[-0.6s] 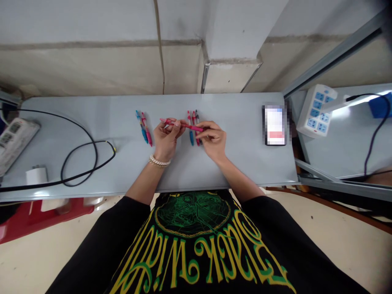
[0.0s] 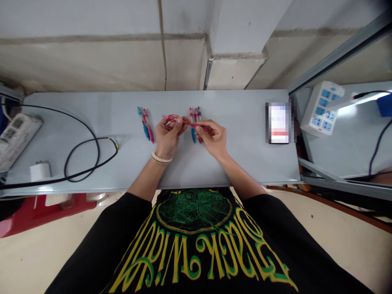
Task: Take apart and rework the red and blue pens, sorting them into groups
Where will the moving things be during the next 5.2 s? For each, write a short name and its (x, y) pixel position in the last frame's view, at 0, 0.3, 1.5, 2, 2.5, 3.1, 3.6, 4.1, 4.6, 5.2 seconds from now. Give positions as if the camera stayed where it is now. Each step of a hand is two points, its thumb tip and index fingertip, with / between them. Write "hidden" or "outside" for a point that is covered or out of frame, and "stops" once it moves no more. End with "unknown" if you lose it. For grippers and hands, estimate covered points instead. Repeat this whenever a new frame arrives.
left hand: (183, 119)/(179, 118) (174, 115)/(171, 115) (178, 116)/(175, 117) (182, 116)/(179, 119) (185, 119)/(180, 119) (183, 119)/(178, 119) (159, 105)/(178, 119) (159, 109)/(179, 119) (173, 112)/(179, 118) (172, 111)/(178, 117)
right hand: (195, 127)/(196, 123) (200, 124)/(203, 121) (201, 126)/(202, 124) (199, 127)/(195, 128) (196, 129)/(197, 120) (195, 129)/(194, 127) (195, 129)/(193, 130) (197, 127)/(195, 130) (197, 126)/(196, 130) (198, 125)/(195, 126)

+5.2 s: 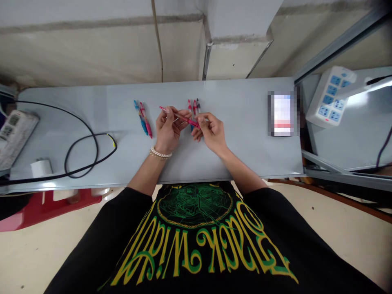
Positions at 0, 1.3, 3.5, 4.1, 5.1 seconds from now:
pink-red pen: (181, 117) (180, 116) (157, 116) (168, 115) (166, 103)
pen with blue grip and pink top: (191, 115) (191, 115) (192, 120) (197, 118) (180, 115)
left hand: (170, 103)/(175, 110) (166, 103)/(172, 108) (175, 107)/(170, 108) (178, 116)/(176, 113) (184, 112)/(178, 113)
right hand: (197, 117)/(194, 119) (191, 124)/(193, 123) (188, 130)/(186, 126) (197, 124)/(196, 123) (193, 120)/(191, 116)

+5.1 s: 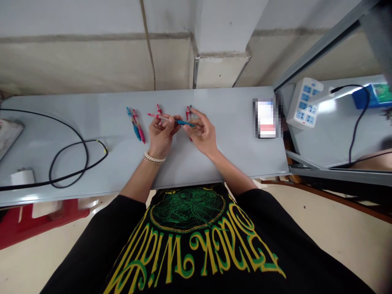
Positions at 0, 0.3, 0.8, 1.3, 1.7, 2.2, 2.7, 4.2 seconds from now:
pen with blue grip and pink top: (172, 120) (170, 120) (172, 120) (185, 113) (175, 117) (173, 119) (173, 119) (174, 122)
left hand: (175, 117)/(170, 119) (173, 117)/(169, 118) (172, 117)/(168, 117) (157, 108)/(156, 112) (163, 111)/(159, 112) (159, 113)/(157, 112) (169, 113)/(160, 113) (178, 118)/(166, 117)
right hand: (184, 125)/(183, 122) (185, 123)/(184, 123) (184, 125)/(187, 128) (195, 119)/(196, 120) (189, 126)/(194, 124) (187, 125)/(192, 123) (188, 124)/(190, 124) (183, 129)/(184, 127)

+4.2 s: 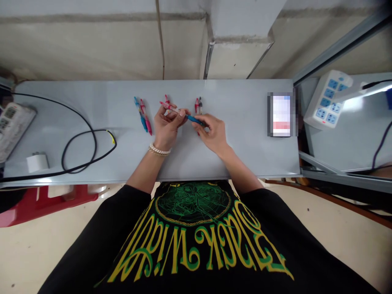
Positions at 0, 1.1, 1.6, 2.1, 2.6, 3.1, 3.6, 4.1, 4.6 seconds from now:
left hand: (188, 110)/(175, 109) (162, 98)/(171, 104) (176, 102)/(179, 106) (187, 112)/(179, 107) stops

